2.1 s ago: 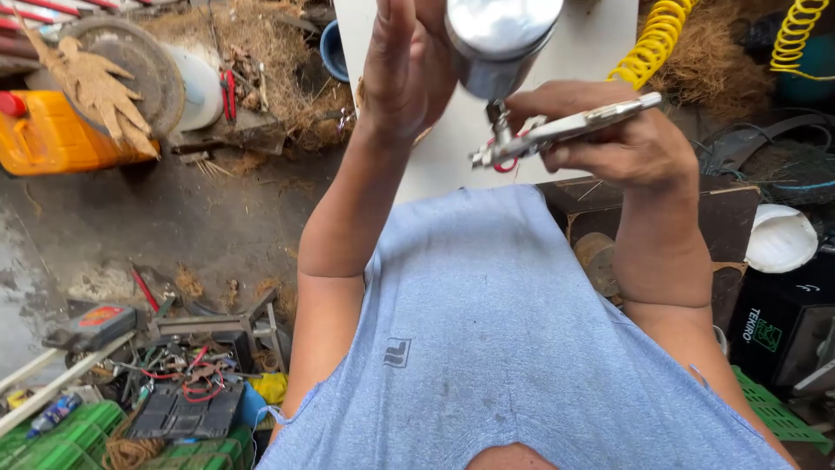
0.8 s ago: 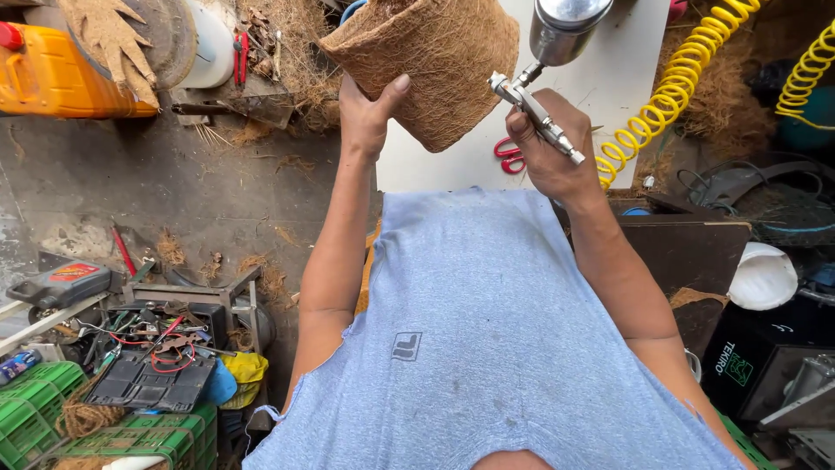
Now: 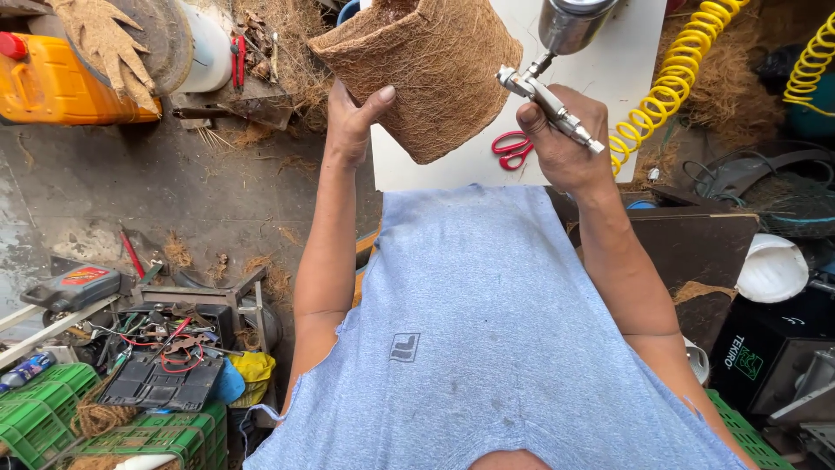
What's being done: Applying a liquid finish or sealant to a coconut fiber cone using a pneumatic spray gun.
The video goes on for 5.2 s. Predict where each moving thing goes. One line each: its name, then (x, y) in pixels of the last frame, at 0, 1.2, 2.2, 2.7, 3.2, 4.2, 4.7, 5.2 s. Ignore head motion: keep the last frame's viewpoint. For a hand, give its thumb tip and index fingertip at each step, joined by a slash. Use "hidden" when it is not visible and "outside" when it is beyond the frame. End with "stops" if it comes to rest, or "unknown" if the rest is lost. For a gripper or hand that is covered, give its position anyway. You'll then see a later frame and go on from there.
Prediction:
silver pneumatic spray gun: (551, 81) (546, 85) (548, 89) (561, 82) (576, 79) (571, 74) (567, 62) (555, 64)
coconut fiber basket with handle: (424, 72) (413, 70) (410, 71) (413, 74) (415, 77) (423, 85) (430, 91) (429, 94)
yellow coiled air hose: (678, 76) (669, 72) (668, 76) (668, 79) (671, 75) (671, 67) (671, 65) (665, 64)
left hand: (390, 89)/(359, 54) (361, 76)/(324, 69) (357, 76)/(320, 69) (357, 82)/(326, 59) (357, 90)/(341, 56) (362, 101)/(351, 69) (370, 105)/(362, 68) (374, 107)/(370, 75)
right hand: (524, 106)/(550, 133) (519, 114)/(555, 136) (520, 118)/(546, 139) (535, 108)/(565, 131) (552, 97)/(580, 126) (547, 96)/(574, 123) (544, 80)/(569, 113) (533, 85)/(563, 115)

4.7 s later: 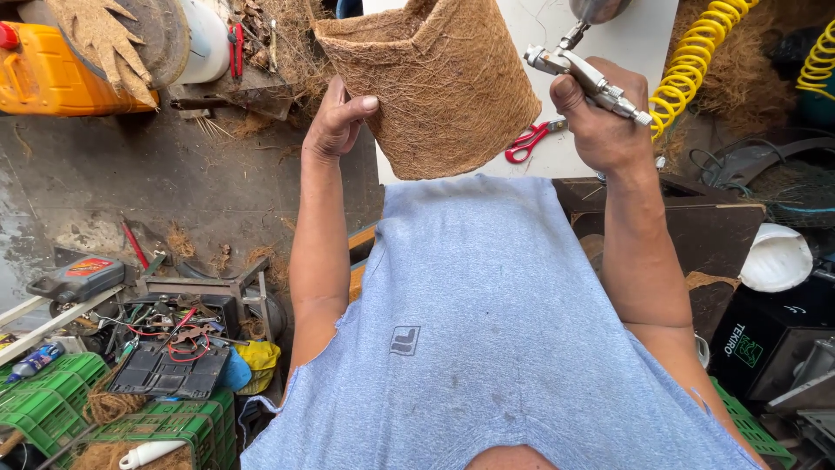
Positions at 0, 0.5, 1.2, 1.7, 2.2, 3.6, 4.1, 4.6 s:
silver pneumatic spray gun: (578, 59) (566, 61) (569, 61) (585, 52) (571, 60) (575, 71) (652, 117) (664, 137)
coconut fiber basket with handle: (434, 85) (432, 88) (431, 88) (434, 91) (431, 81) (428, 21) (420, 39) (420, 39)
yellow coiled air hose: (688, 63) (681, 62) (680, 62) (688, 58) (683, 63) (690, 46) (602, 117) (645, 72)
left hand: (373, 100)/(364, 60) (377, 103)/(372, 68) (377, 103)/(378, 64) (379, 105)/(369, 71) (381, 98)/(356, 61) (444, 68)/(379, 28) (489, 140)/(477, 109) (583, 178)/(599, 169)
right hand: (554, 78)/(579, 111) (543, 83)/(573, 113) (542, 81)/(568, 110) (557, 72)/(582, 104) (544, 80)/(570, 111) (549, 104)/(542, 115) (673, 187)/(609, 164) (686, 229)/(620, 180)

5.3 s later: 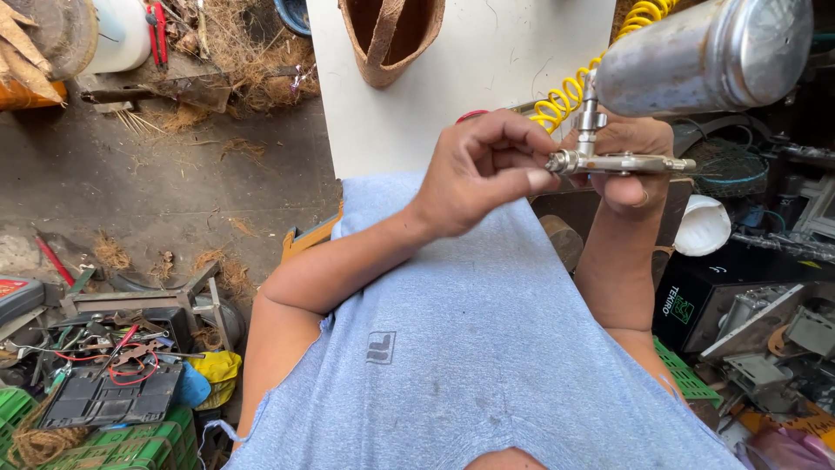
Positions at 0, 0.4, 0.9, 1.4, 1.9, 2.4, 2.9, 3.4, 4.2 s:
silver pneumatic spray gun: (616, 127) (612, 129) (602, 134) (606, 133) (615, 137) (610, 137) (568, 129) stops
yellow coiled air hose: (581, 86) (572, 91) (554, 122) (555, 116) (597, 73) (610, 62) outside stops
left hand: (549, 179)/(553, 146) (540, 180)/(544, 165) (535, 183)/(544, 177) (542, 187)/(545, 179) (538, 172)/(533, 168) (539, 174)/(535, 131) (508, 156)/(532, 144) stops
right hand: (634, 205)/(579, 162) (624, 212)/(577, 173) (640, 211)/(577, 186) (642, 214)/(574, 184) (619, 225)/(573, 178) (609, 221)/(572, 178) (591, 192)/(546, 175) (588, 193)/(547, 178) (583, 195)/(550, 177)

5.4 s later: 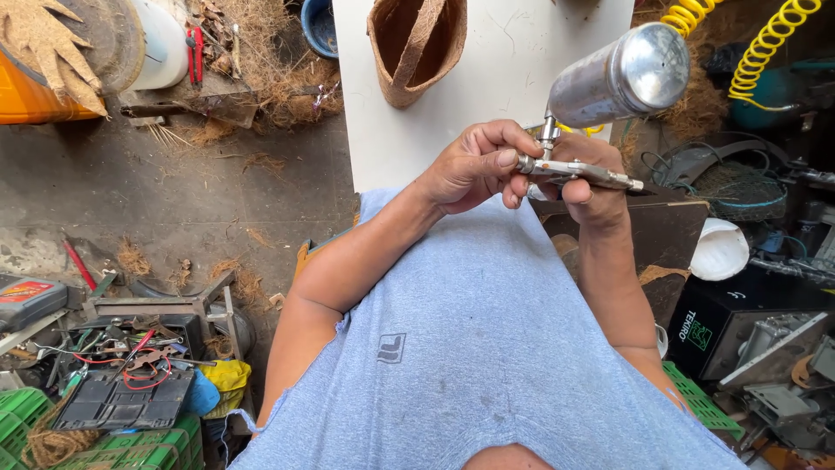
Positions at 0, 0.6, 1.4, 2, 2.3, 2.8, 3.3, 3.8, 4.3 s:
silver pneumatic spray gun: (569, 138) (569, 137) (536, 89) (514, 75) (512, 72) (508, 77) (510, 80) (502, 90) (515, 87)
coconut fiber basket with handle: (416, 43) (416, 43) (416, 43) (404, 64) (411, 68) (417, 70) (413, 70) (414, 71) (420, 72)
yellow coiled air hose: (686, 16) (687, 18) (640, 83) (639, 81) (635, 83) (634, 86) (632, 88) stops
left hand: (514, 158)/(537, 149) (514, 155)/(536, 146) (405, 104)/(368, 55) (388, 71)/(372, 57) (371, 73)/(360, 72) (363, 77)/(351, 74) (355, 75)/(345, 73) (351, 73)/(344, 72) (347, 71)/(341, 71)
right hand: (580, 197)/(549, 187) (581, 198)/(549, 188) (517, 115)/(509, 122) (496, 95)/(494, 104) (493, 90)/(505, 109) (486, 96)/(501, 110) (488, 100)/(505, 113) (480, 111)/(501, 125) (493, 108)/(509, 121)

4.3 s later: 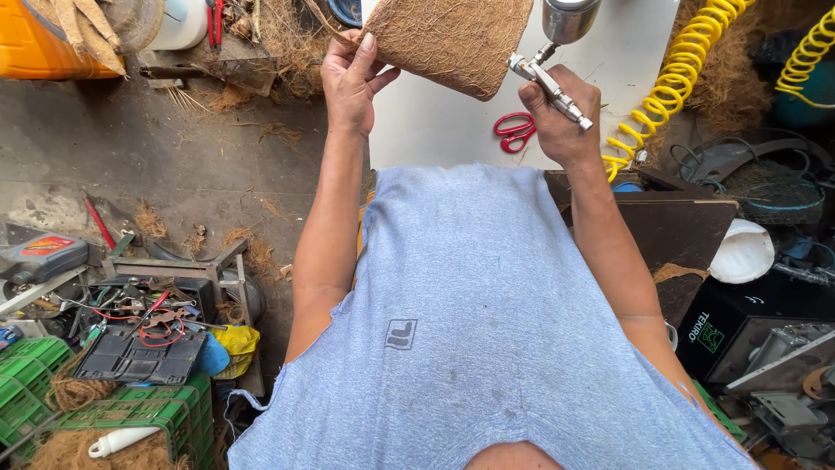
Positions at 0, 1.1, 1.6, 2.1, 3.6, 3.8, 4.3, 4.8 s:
silver pneumatic spray gun: (549, 64) (543, 85) (535, 83) (527, 91) (546, 69) (538, 66) (533, 66) (526, 67)
coconut fiber basket with handle: (451, 39) hidden hidden (434, 49) (439, 52) (443, 51) (454, 55) (457, 52)
yellow coiled air hose: (678, 76) (667, 58) (664, 56) (666, 56) (672, 54) (670, 57) (672, 62) (671, 64)
right hand: (524, 85)/(539, 101) (519, 111)/(535, 122) (512, 108)/(528, 117) (504, 118)/(522, 126) (521, 93)/(542, 109) (516, 90)/(534, 106) (511, 93)/(530, 109) (502, 96)/(520, 111)

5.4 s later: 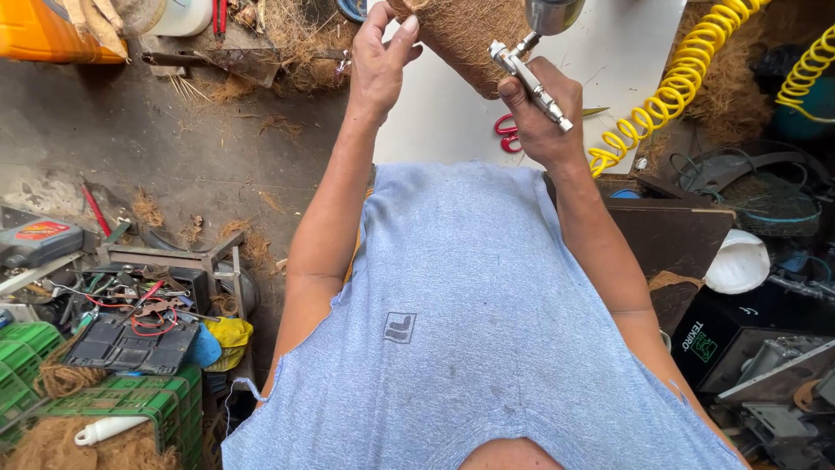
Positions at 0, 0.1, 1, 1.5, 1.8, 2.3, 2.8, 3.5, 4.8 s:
silver pneumatic spray gun: (530, 57) (533, 56) (530, 55) (547, 52) (534, 59) (568, 50) (595, 49) (592, 49) (520, 60)
coconut fiber basket with handle: (470, 37) (473, 37) (463, 10) stops
yellow coiled air hose: (678, 78) (683, 80) (685, 100) (693, 106) (692, 105) (691, 109) (692, 105) stops
left hand: (412, 21)/(416, 10) (416, 23)/(419, 19) (417, 31)/(415, 42) (425, 37)/(422, 33) (428, 38)/(426, 31) (422, 35)/(421, 29) (416, 35)/(416, 33) (416, 37)/(417, 37) (428, 40)/(425, 23)
right hand: (504, 81)/(520, 96) (506, 79)/(517, 92) (503, 74)/(516, 90) (519, 70)/(523, 83) (506, 78)/(524, 100) (545, 64)/(555, 89) (575, 59)/(582, 88) (571, 62)/(576, 88) (492, 88)/(519, 103)

